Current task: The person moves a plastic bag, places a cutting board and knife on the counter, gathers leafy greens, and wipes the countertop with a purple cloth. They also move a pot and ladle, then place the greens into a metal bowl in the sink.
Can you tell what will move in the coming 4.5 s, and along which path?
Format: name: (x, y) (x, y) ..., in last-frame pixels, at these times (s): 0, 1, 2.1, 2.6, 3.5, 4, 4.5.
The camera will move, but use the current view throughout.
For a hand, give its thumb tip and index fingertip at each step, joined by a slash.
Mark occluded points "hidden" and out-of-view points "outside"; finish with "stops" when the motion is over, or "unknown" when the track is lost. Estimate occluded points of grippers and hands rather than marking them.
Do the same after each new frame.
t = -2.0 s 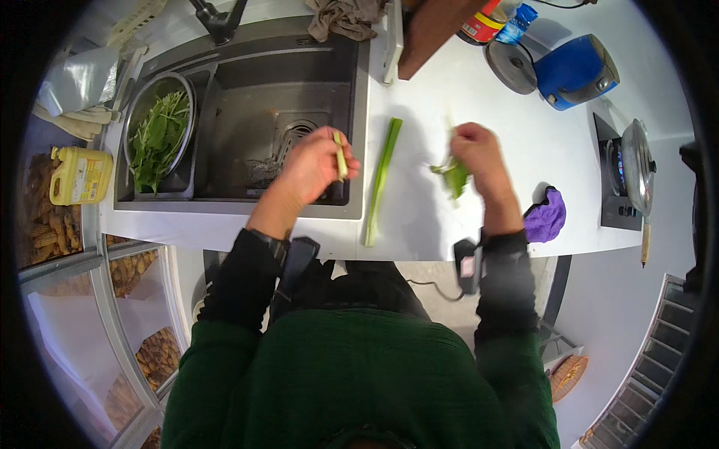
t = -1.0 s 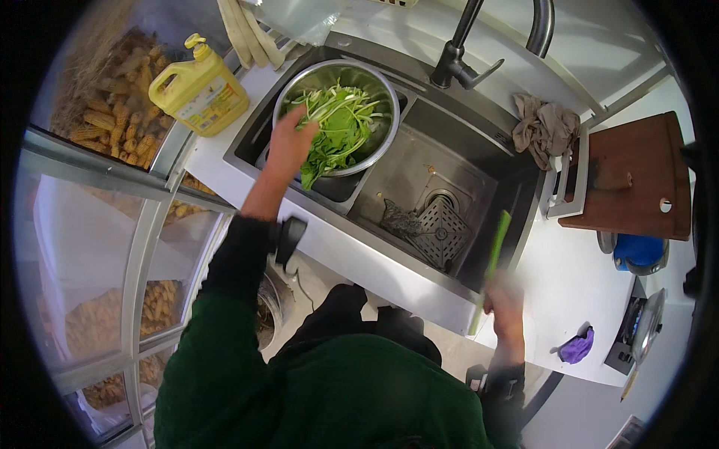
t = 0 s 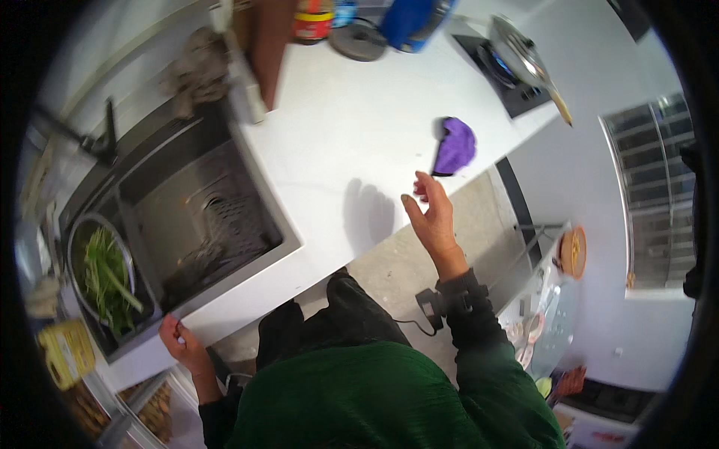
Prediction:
purple cloth: (454, 146) (332, 180) (386, 222) (475, 163) (429, 85) (321, 91) (313, 130)
left hand: (178, 325)/(171, 314) (199, 306)/(196, 306) (200, 308)/(198, 302) (190, 300)/(188, 297) (218, 304)/(211, 307) (232, 295)/(228, 296) (236, 291)/(232, 290)
right hand: (406, 199)/(417, 174) (318, 193)/(329, 155) (381, 228)/(398, 201) (477, 159)/(486, 148) (422, 83)/(425, 69) (308, 92)/(302, 72) (303, 135)/(286, 118)

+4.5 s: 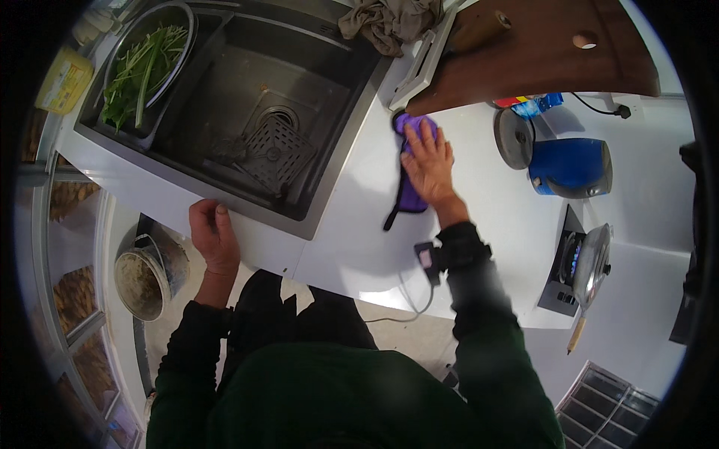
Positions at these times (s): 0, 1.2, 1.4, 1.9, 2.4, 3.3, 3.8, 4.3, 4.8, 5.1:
purple cloth: (415, 159) (414, 253) (483, 282) (523, 307) (512, 301) (559, 320) (569, 319) (563, 321) (549, 320) (558, 303)
left hand: (219, 208)/(216, 203) (210, 202)/(208, 193) (204, 193)/(199, 184) (368, 252)/(364, 240) (364, 243)/(355, 230) (480, 269)/(475, 264) unknown
right hand: (403, 155)/(408, 127) (376, 265)/(402, 241) (454, 276)/(477, 264) (513, 299)/(526, 296) (496, 305)/(510, 292) (557, 316)/(561, 314) (570, 313)/(571, 314) (563, 314)/(565, 315) (543, 317)/(549, 313) (552, 306)/(554, 300)

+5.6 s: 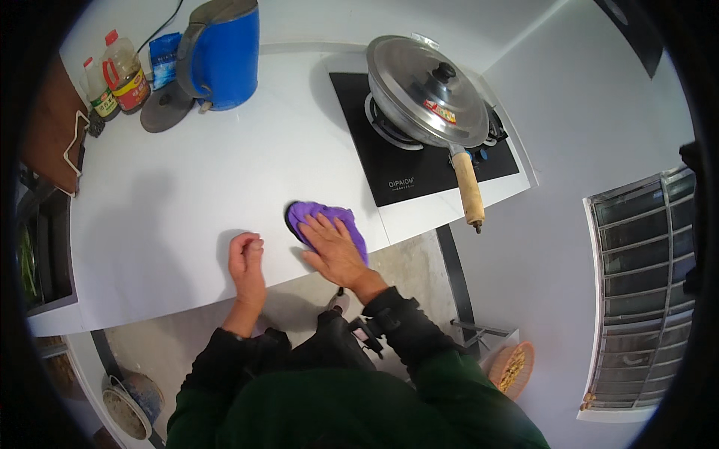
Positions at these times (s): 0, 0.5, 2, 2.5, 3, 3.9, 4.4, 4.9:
purple cloth: (328, 228) hidden (153, 251) (89, 322) (57, 321) hidden hidden hidden
left hand: (257, 243)/(255, 240) (183, 274)/(180, 270) (160, 375)/(154, 366) (169, 410)/(165, 404) (129, 413)/(129, 408) (100, 424)/(102, 422) (98, 423)/(100, 422) (84, 408)/(86, 406)

